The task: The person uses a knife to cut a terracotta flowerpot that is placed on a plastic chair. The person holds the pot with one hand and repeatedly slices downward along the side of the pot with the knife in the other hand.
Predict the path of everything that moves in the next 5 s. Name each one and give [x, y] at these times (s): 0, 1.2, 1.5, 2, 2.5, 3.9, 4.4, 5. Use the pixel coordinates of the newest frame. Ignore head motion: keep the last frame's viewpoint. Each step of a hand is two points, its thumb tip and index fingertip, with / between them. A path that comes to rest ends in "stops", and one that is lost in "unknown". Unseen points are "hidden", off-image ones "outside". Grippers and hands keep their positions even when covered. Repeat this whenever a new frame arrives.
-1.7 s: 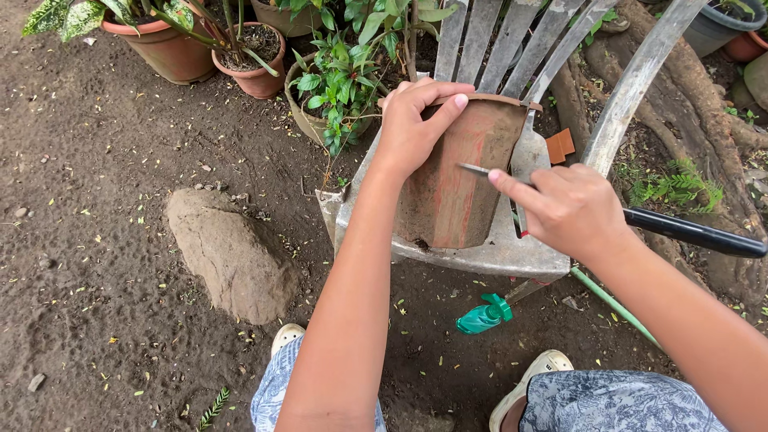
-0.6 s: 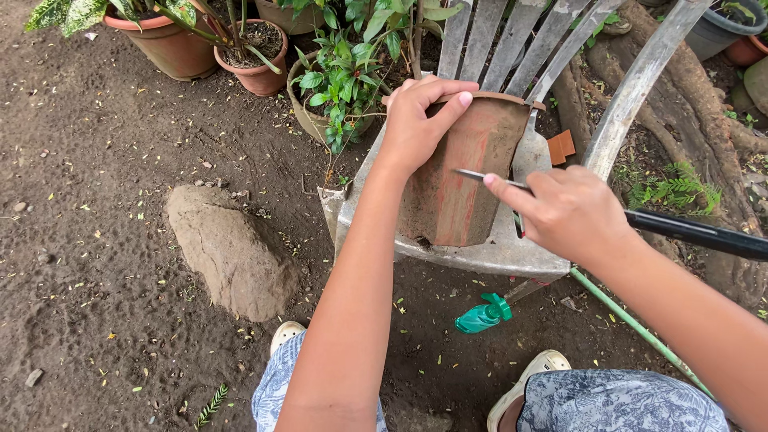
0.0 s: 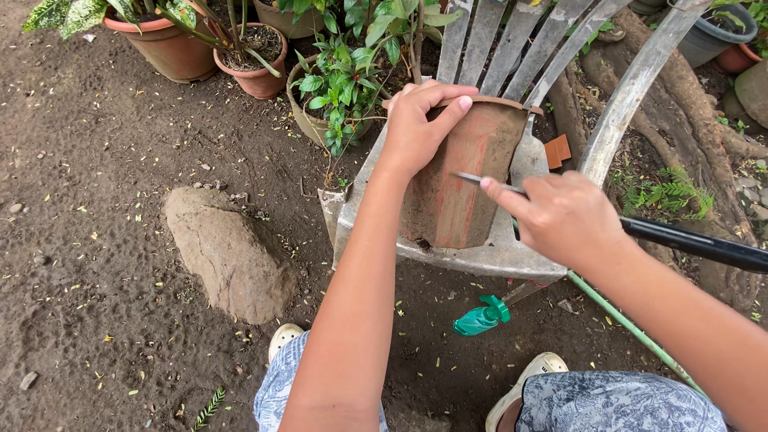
long knife with black handle: [612, 222] [608, 256] [601, 269] [602, 268] [601, 268] [600, 258] [609, 246] [603, 278]
right hand: [525, 213]/[485, 187] [520, 239]/[481, 212] [515, 250]/[478, 226] [513, 259]/[474, 230] [514, 253]/[476, 228] [513, 238]/[478, 218] [522, 227]/[485, 206] [517, 258]/[479, 235]

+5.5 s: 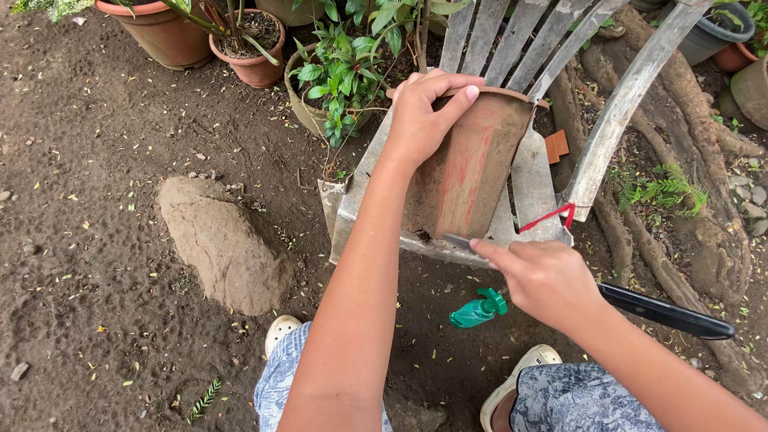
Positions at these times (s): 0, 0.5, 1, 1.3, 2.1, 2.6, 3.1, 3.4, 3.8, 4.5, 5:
long knife with black handle: [587, 288] [583, 275] [544, 236] [619, 209] [613, 211] [610, 234] [623, 210] [624, 214] [626, 213] [620, 230] [621, 219]
right hand: [504, 267]/[478, 241] [501, 262]/[488, 238] [528, 205]/[524, 214] [518, 180]/[548, 186] [512, 187]/[548, 199] [495, 210]/[535, 222] [505, 191]/[547, 205] [503, 198]/[549, 212] [508, 193]/[551, 207] [502, 209]/[544, 223] [502, 195]/[543, 211]

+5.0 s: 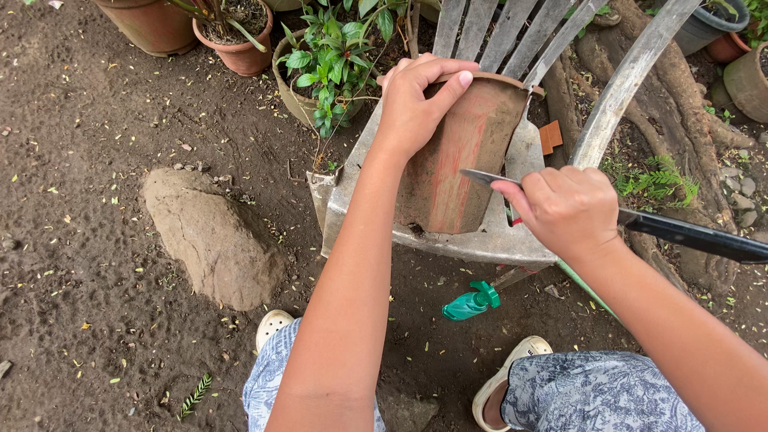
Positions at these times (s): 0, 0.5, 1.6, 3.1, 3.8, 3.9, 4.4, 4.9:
long knife with black handle: [614, 215] [607, 233] [608, 233] [630, 235] [631, 228] [629, 228] [616, 241] [621, 239]
right hand: [495, 190]/[537, 207] [488, 210]/[531, 223] [486, 212]/[527, 224] [496, 214]/[536, 223] [499, 205]/[543, 220] [497, 205]/[541, 218] [487, 229]/[529, 238] [488, 218]/[530, 230]

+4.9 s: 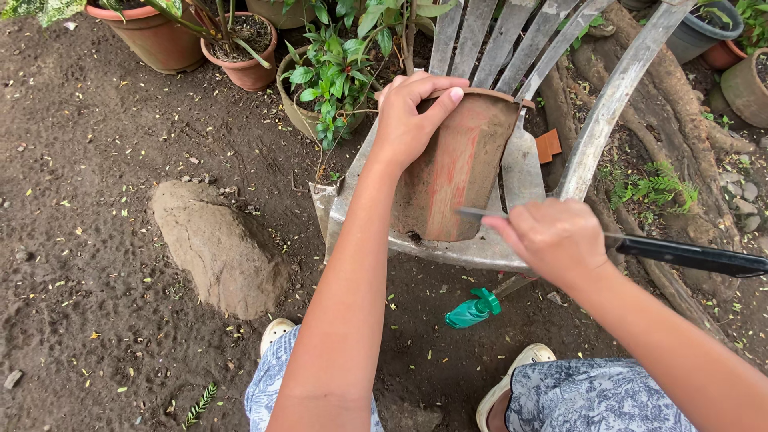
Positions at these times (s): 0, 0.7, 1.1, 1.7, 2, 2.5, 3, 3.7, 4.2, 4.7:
long knife with black handle: [612, 241] [609, 233] [602, 236] [583, 252] [578, 253] [595, 257] [546, 234] [499, 231] [538, 208] [609, 250]
left hand: [458, 94]/[461, 84] [460, 93]/[462, 84] [460, 94]/[462, 85] [455, 101]/[454, 87] [455, 112]/[443, 93] [455, 119]/[448, 100] [452, 168]/[447, 102] [456, 163]/[446, 94] [442, 146]/[450, 94] [449, 179]/[457, 99]
right hand: [484, 222]/[525, 233] [483, 213]/[522, 223] [476, 217]/[516, 226] [480, 223]/[513, 233] [476, 244]/[512, 251] [486, 242]/[516, 246] [577, 175]/[559, 193] [489, 209]/[522, 214] [530, 182]/[537, 173] [545, 248]/[569, 237]

